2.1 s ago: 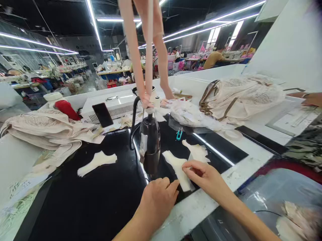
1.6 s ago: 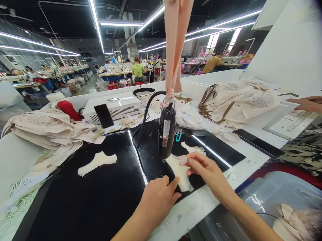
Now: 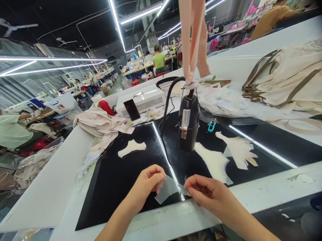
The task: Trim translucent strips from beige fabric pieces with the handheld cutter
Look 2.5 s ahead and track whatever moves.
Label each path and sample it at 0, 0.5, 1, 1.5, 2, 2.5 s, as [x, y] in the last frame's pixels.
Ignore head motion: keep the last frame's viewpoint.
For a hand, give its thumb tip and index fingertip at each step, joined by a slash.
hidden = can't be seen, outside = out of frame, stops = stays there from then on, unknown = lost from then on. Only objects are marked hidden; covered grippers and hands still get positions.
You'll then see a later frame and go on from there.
translucent T-shaped fabric piece: [171, 188] [169, 192] [159, 182] [160, 172] stops
left hand: [166, 174]/[163, 180] [167, 181]/[164, 186] [160, 172]/[161, 181] [156, 176]/[156, 190] [154, 177]/[155, 180] [152, 174]/[154, 176]
right hand: [186, 189]/[187, 195] [181, 184]/[174, 186] [171, 179]/[168, 183] [175, 177]/[171, 181] [236, 160]/[230, 152] [245, 140]/[241, 141]

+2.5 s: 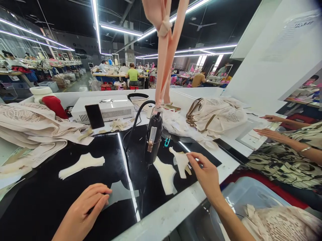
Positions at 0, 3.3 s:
translucent T-shaped fabric piece: [120, 192] [116, 198]
translucent T-shaped fabric piece: [182, 161] [186, 185]
left hand: [107, 199]/[109, 201] [188, 186]/[185, 177]
right hand: [188, 155]/[186, 156] [187, 184]/[182, 184]

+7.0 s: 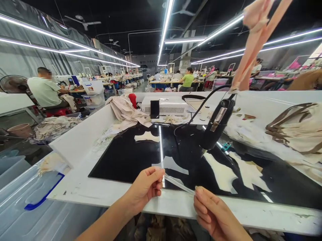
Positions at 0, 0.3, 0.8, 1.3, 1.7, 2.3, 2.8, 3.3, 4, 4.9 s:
black handheld cutter: [217, 125] [217, 125] [217, 125] [217, 125] [217, 125] [217, 125] [217, 125] [217, 125] [217, 125] [203, 119]
translucent T-shaped fabric piece: [170, 164] [170, 164] [170, 164] [170, 164] [170, 164] [171, 165] [172, 166] [174, 163] [174, 163] [180, 173]
translucent T-shaped fabric piece: [180, 185] [174, 188] [174, 177] [174, 173] [173, 168] [171, 169] [172, 169] [175, 166] [175, 166] [181, 175]
left hand: [168, 169]/[158, 178] [163, 166]/[155, 173] [174, 184]/[165, 180] [177, 163]/[175, 164] [174, 162]/[171, 166] [167, 166]/[165, 166] [167, 168]/[164, 170] [171, 168]/[172, 169] [176, 172]/[175, 170] [185, 185]/[177, 177]
right hand: [196, 187]/[202, 204] [182, 193]/[192, 211] [188, 172]/[176, 176] [178, 167]/[181, 180] [182, 167]/[181, 169] [181, 173]/[176, 170] [180, 172]/[177, 173] stops

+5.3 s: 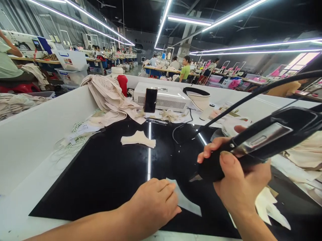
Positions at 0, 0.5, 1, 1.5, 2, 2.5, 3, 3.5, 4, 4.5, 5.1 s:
black handheld cutter: [257, 142] [235, 144] [234, 143] [231, 145] [221, 143] [258, 149] [307, 178] [321, 187] [318, 182] [240, 163] [210, 154]
translucent T-shaped fabric piece: [180, 197] [181, 198] [180, 196] [181, 197] [181, 197] [180, 196] [178, 194] [179, 194] [181, 200] [161, 191] [160, 195]
translucent T-shaped fabric piece: [180, 197] [181, 199] [180, 197] [180, 197] [180, 198] [179, 196] [176, 194] [177, 194] [179, 199] [161, 191] [160, 195]
left hand: [183, 210]/[174, 199] [182, 209]/[176, 198] [180, 209]/[175, 197] [180, 208]/[176, 196] [181, 208]/[175, 197] [179, 211]/[178, 199] [180, 211]/[178, 199] [178, 210]/[178, 199] [175, 204]/[179, 194] [143, 199]/[147, 187] [147, 198]/[147, 198]
right hand: [218, 148]/[237, 127] [205, 152]/[215, 133] [202, 150]/[211, 135] [199, 152]/[208, 135] [194, 149]/[203, 133] [221, 156]/[227, 140] [256, 184]/[259, 158] [269, 192]/[269, 165] [250, 188]/[256, 162] [201, 176]/[205, 148] [177, 167]/[185, 145]

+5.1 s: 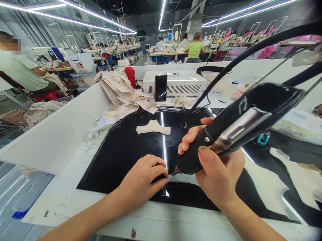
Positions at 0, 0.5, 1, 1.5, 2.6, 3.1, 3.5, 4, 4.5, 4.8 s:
black handheld cutter: [236, 129] [239, 133] [235, 134] [234, 134] [276, 127] [270, 143] [279, 154] [280, 150] [282, 143] [282, 145]
translucent T-shaped fabric piece: [179, 177] [178, 180] [176, 181] [177, 183] [188, 178] [189, 180] [193, 180] [193, 182] [196, 186] [195, 183]
translucent T-shaped fabric piece: [179, 177] [178, 180] [176, 181] [177, 183] [188, 178] [189, 180] [193, 180] [193, 182] [196, 186] [195, 183]
left hand: [167, 180]/[167, 180] [166, 181]/[169, 180] [162, 189]/[169, 184] [162, 188]/[167, 185] [176, 186]/[189, 167] [179, 200]/[192, 168] [181, 199]/[192, 167] [185, 206]/[196, 174] [194, 215]/[196, 174] [192, 211]/[195, 171]
right hand: [197, 145]/[205, 124] [199, 153]/[204, 129] [194, 152]/[199, 129] [193, 150]/[201, 130] [231, 137]/[237, 120] [235, 158]/[236, 133] [255, 163]/[251, 137] [255, 158]/[254, 132] [237, 152]/[244, 130] [242, 157]/[243, 132]

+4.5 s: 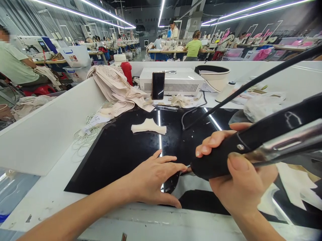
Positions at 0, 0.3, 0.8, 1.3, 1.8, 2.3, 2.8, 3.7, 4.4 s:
black handheld cutter: [267, 142] [267, 144] [262, 156] [281, 145] [284, 135] [269, 120] [269, 126] [269, 151] [276, 158]
translucent T-shaped fabric piece: [188, 183] [187, 180] [180, 181] [182, 172] [174, 161] [175, 171] [174, 173] [176, 173] [177, 172]
translucent T-shaped fabric piece: [188, 183] [187, 180] [180, 181] [182, 172] [174, 161] [175, 171] [174, 173] [176, 173] [177, 172]
left hand: [184, 210]/[188, 171] [182, 207]/[187, 169] [181, 205]/[188, 170] [172, 192]/[173, 183] [165, 162]/[170, 155] [177, 189]/[184, 166] [182, 197]/[184, 164] [183, 201]/[186, 163] [182, 197]/[184, 164]
right hand: [225, 150]/[233, 128] [229, 155]/[232, 131] [231, 170]/[228, 140] [249, 153]/[247, 129] [236, 144]/[244, 123] [221, 132]/[232, 115] [221, 140]/[230, 120] [238, 158]/[238, 134] [236, 163]/[241, 139]

